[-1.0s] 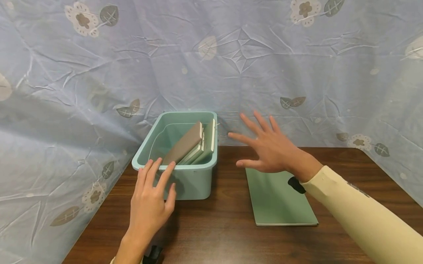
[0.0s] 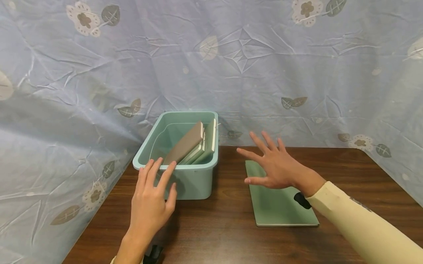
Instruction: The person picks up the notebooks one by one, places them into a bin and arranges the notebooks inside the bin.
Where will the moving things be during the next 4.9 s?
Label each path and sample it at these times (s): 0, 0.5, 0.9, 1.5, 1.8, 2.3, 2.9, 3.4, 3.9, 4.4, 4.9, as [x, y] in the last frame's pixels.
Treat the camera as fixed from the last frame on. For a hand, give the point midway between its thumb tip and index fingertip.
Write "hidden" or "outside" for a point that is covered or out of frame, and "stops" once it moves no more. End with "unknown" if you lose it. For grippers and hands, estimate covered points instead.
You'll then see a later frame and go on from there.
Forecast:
large green notebook: [278, 193] [278, 193] [278, 193] [278, 193] [278, 193] [278, 193] [275, 188] [276, 187] stops
right hand: [234, 165] [235, 171] [234, 177] [238, 192] [241, 195] [241, 199] stops

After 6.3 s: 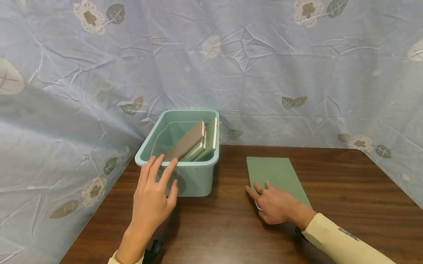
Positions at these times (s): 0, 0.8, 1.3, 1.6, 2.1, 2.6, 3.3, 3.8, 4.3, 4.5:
large green notebook: [276, 180] [275, 180] [274, 178] [273, 175] [264, 160] [262, 151] [263, 142] [264, 130] [265, 117] [263, 115]
right hand: [244, 196] [246, 191] [246, 192] [247, 186] [258, 167] [259, 150] [261, 136] [265, 122] [265, 108] [265, 105]

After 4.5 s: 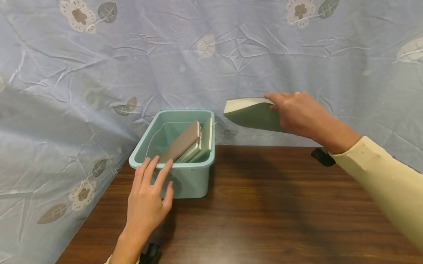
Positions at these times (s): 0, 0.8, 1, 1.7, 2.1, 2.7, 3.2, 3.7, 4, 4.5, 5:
large green notebook: [258, 114] [255, 108] [253, 107] [245, 103] [242, 101] [227, 101] [200, 121] [201, 125] [200, 126] [187, 135] [187, 135]
right hand: [260, 104] [256, 98] [254, 97] [247, 93] [245, 92] [229, 93] [208, 117] [212, 125] [213, 125] [209, 125] unknown

